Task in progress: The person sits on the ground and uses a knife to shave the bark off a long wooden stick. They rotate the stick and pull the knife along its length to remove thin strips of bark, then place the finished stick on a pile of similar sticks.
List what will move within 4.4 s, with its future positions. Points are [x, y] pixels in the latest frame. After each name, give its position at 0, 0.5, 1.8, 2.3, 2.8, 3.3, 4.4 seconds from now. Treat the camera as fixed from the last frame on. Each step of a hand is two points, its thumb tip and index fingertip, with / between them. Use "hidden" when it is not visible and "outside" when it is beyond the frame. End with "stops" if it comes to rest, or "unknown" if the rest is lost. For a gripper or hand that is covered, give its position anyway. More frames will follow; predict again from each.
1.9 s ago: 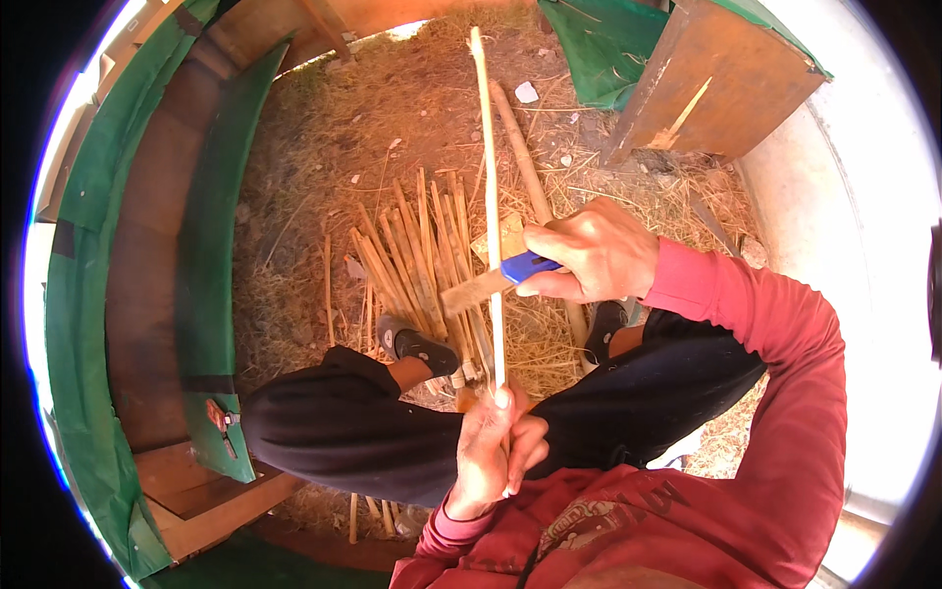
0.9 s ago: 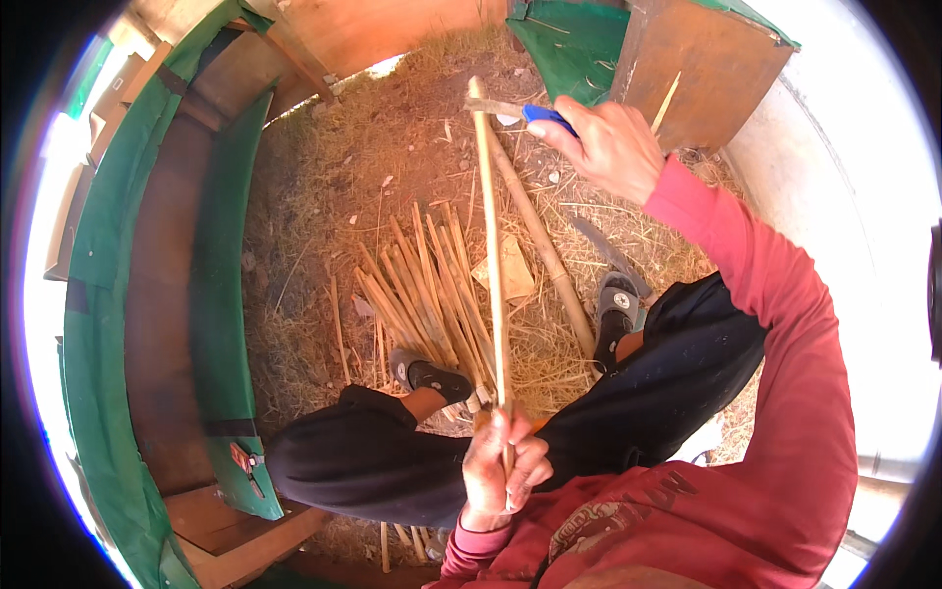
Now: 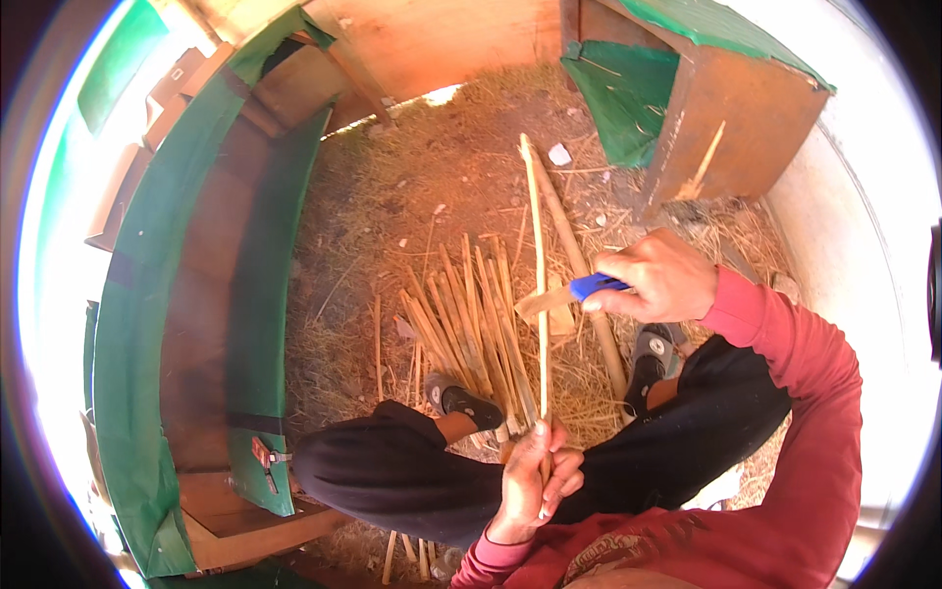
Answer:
long pale wooden stick: [540, 294] [565, 290] [560, 291] [582, 286] [555, 290] [574, 285] [562, 284]
blue-handled knife: [583, 289] [652, 118] [597, 266] [611, 297] [619, 187] [648, 129] [634, 184]
left hand: [533, 418]/[555, 449] [535, 438]/[555, 472] [544, 416]/[567, 448] [564, 424]/[584, 458] [551, 424]/[567, 455] [545, 448]/[562, 482] [549, 424]/[572, 454]
right hand: [593, 306]/[611, 281] [637, 140]/[665, 149] [610, 284]/[622, 262] [620, 319]/[641, 293] [626, 207]/[640, 206] [645, 161]/[666, 166] [628, 210]/[653, 212]

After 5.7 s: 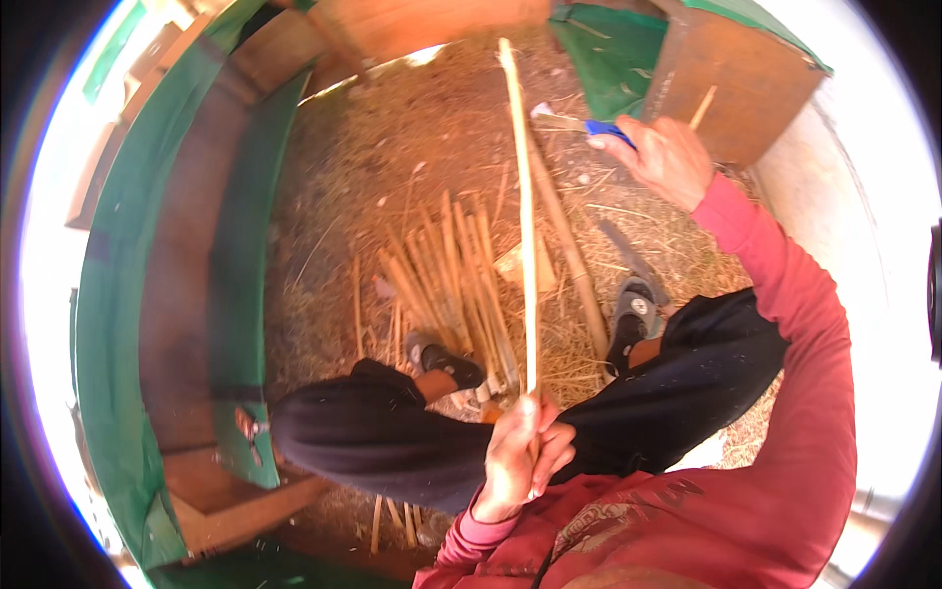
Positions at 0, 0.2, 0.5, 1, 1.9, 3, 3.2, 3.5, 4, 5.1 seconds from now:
long pale wooden stick: [527, 236] [535, 235] [527, 237] [530, 241] [516, 271] [557, 263] [556, 255] [532, 262] [496, 252] [506, 249]
blue-handled knife: [593, 128] [566, 219] [534, 214] [592, 146] [533, 286] [579, 149] [608, 141] [559, 186] [520, 300] [523, 245]
left hand: [518, 393]/[540, 427] [518, 376]/[543, 414] [506, 336]/[527, 371] [516, 343]/[536, 363] [506, 382]/[522, 410] [545, 389]/[547, 416] [549, 392]/[554, 407] [516, 387]/[534, 406] [490, 377]/[512, 403] [502, 355]/[515, 385]
right hand: [594, 157]/[624, 155] [577, 235]/[604, 219] [541, 239]/[571, 217] [603, 167]/[613, 160] [565, 288]/[553, 265] [579, 164]/[595, 156] [602, 145]/[603, 159] [563, 199]/[569, 188] [526, 318]/[541, 291] [532, 248]/[549, 226]

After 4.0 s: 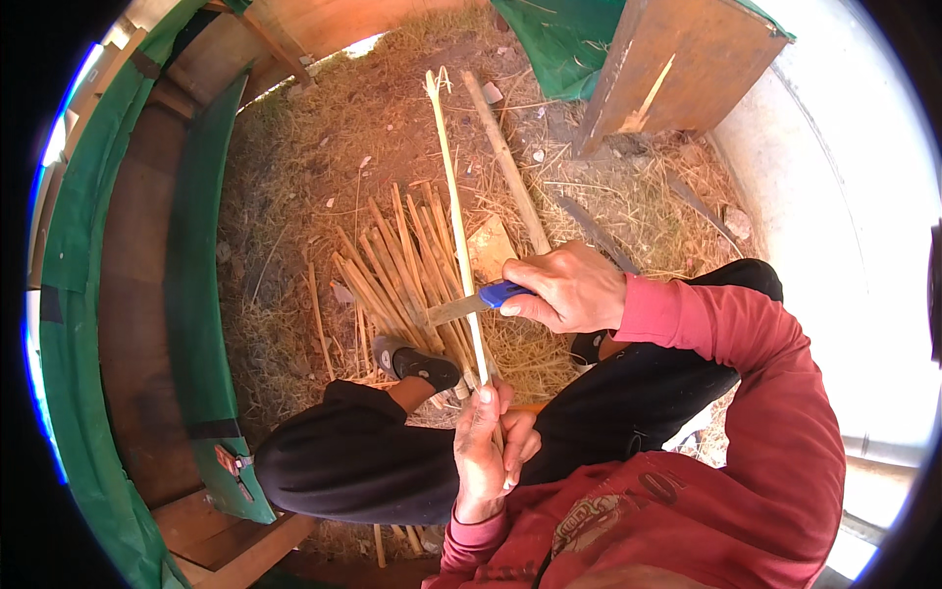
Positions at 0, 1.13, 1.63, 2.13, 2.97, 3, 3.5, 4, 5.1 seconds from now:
long pale wooden stick: [461, 247] [470, 242] [462, 238] [414, 273] [444, 248] [428, 251] [471, 229] [529, 255] [469, 251]
blue-handled knife: [493, 296] [486, 234] [490, 277] [636, 57] [616, 83] [618, 79] [493, 248] [551, 123] [505, 201]
left hand: [475, 386]/[503, 409] [484, 360]/[502, 389] [493, 374]/[510, 394] [460, 397]/[473, 409] [489, 412]/[502, 416] [481, 405]/[494, 410] [496, 389]/[520, 399] [520, 409]/[539, 427] [503, 412]/[517, 417]
right hand: [504, 315]/[514, 283] [496, 236]/[511, 209] [502, 296]/[521, 269] [608, 84]/[628, 98] [595, 100]/[618, 120] [598, 97]/[618, 117] [503, 277]/[530, 246] [553, 137]/[571, 143] [526, 197]/[550, 187]

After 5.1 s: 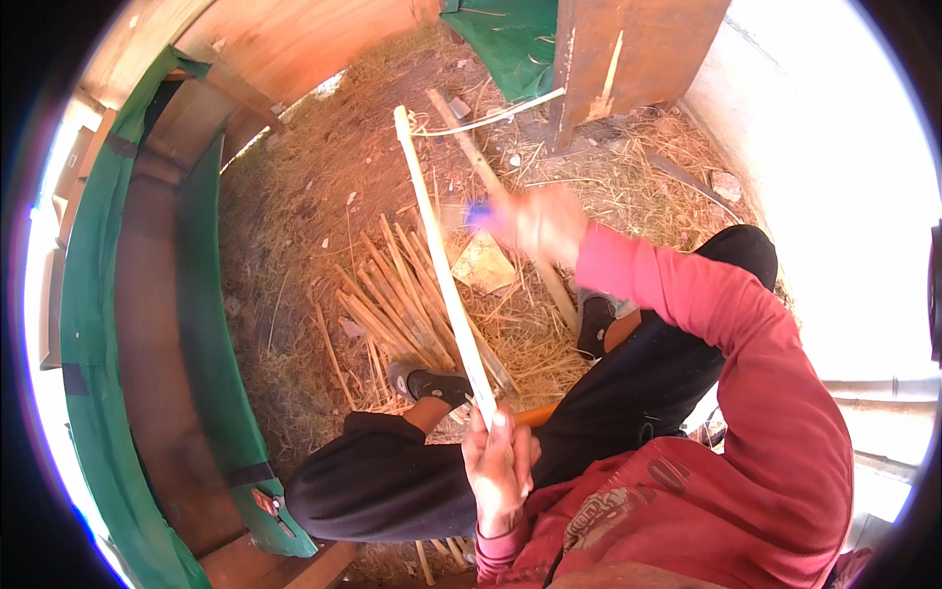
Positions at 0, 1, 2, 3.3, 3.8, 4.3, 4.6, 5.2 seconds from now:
long pale wooden stick: [443, 272] [468, 244] [446, 272] [438, 265] [419, 261] [462, 259] [399, 291] [468, 257]
blue-handled knife: [475, 216] [480, 198] [483, 305] [470, 292] [492, 211] [475, 241] [545, 145] [506, 153]
left hand: [499, 421]/[515, 424] [512, 421]/[528, 433] [468, 408]/[496, 426] [506, 401]/[516, 397] [496, 402]/[506, 396] [513, 399]/[523, 403] [470, 413]/[483, 413] [529, 405]/[533, 404]
right hand: [494, 209]/[518, 194] [491, 221]/[512, 186] [494, 316]/[510, 286] [483, 305]/[507, 270] [507, 216]/[528, 222] [502, 218]/[531, 204] [547, 144]/[583, 166] [526, 179]/[557, 176]

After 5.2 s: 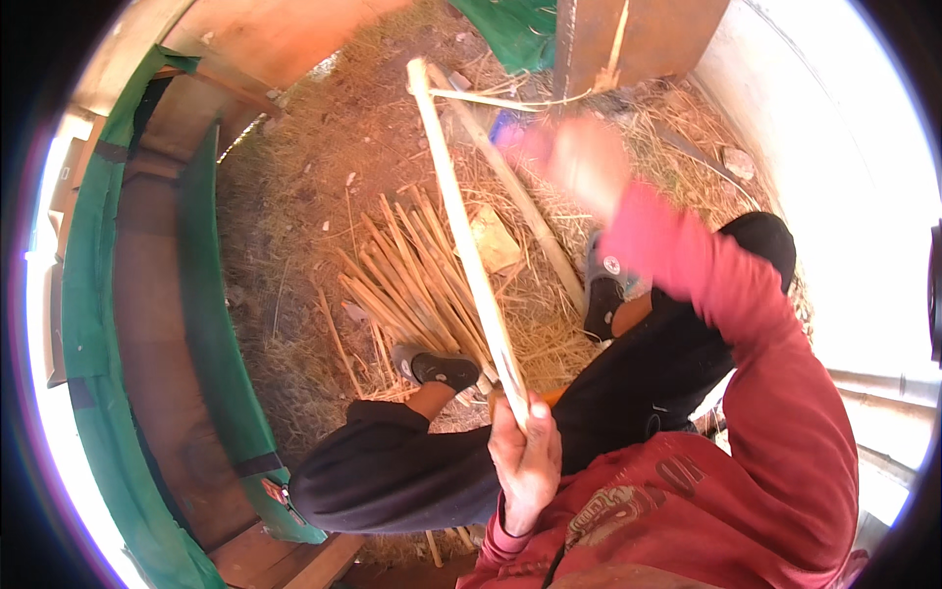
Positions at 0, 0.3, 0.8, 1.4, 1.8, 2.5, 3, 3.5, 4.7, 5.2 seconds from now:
long pale wooden stick: [464, 243] [396, 242] [439, 218] [412, 248] [442, 231] [444, 232] [397, 281] [444, 262] [414, 282] [451, 255]
blue-handled knife: [502, 130] [498, 178] [474, 265] [499, 182] [491, 234] [493, 245] [538, 105] [460, 268] [570, 54] [490, 182]
left hand: [530, 400]/[535, 398] [461, 398]/[503, 389] [502, 391]/[510, 383] [505, 399]/[510, 389] [513, 408]/[537, 409] [514, 412]/[536, 419] [443, 401]/[472, 420] [463, 386]/[497, 408] [446, 413]/[481, 439] [479, 429]/[512, 448]
right hand: [524, 157]/[559, 153] [508, 184]/[534, 190] [489, 288]/[514, 255] [510, 190]/[523, 189] [496, 237]/[528, 222] [498, 255]/[523, 226] [532, 116]/[550, 130] [469, 288]/[502, 256] [564, 82]/[573, 106] [507, 183]/[542, 181]

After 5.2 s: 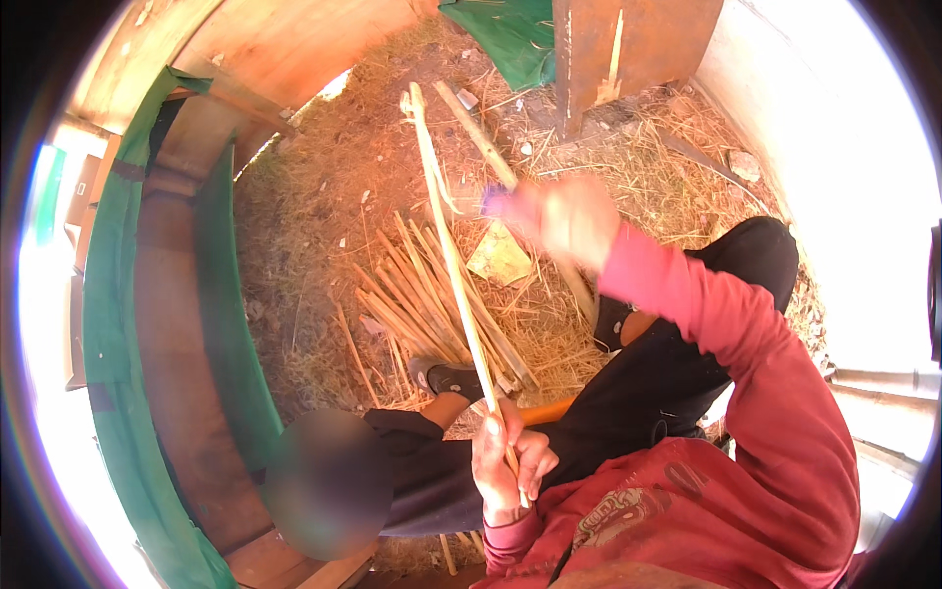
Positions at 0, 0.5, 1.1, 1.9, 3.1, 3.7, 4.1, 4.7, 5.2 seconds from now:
long pale wooden stick: [455, 272] [436, 260] [446, 244] [460, 269] [442, 285] [448, 279] [453, 276] [450, 257] [479, 260]
blue-handled knife: [492, 200] [485, 269] [521, 152] [485, 243] [517, 157] [525, 150] [486, 269] [497, 241] [508, 165]
left hand: [484, 435]/[516, 453] [501, 407]/[517, 417] [519, 402]/[535, 412] [478, 401]/[505, 427] [473, 411]/[506, 434] [473, 422]/[507, 445] [491, 409]/[518, 432] [517, 399]/[532, 406] [540, 420]/[556, 436]
right hand: [507, 202]/[542, 197] [491, 283]/[510, 265] [522, 172]/[539, 178] [494, 252]/[513, 240] [515, 177]/[536, 183] [519, 178]/[543, 184] [491, 288]/[519, 269] [503, 252]/[520, 243] [505, 187]/[538, 188]

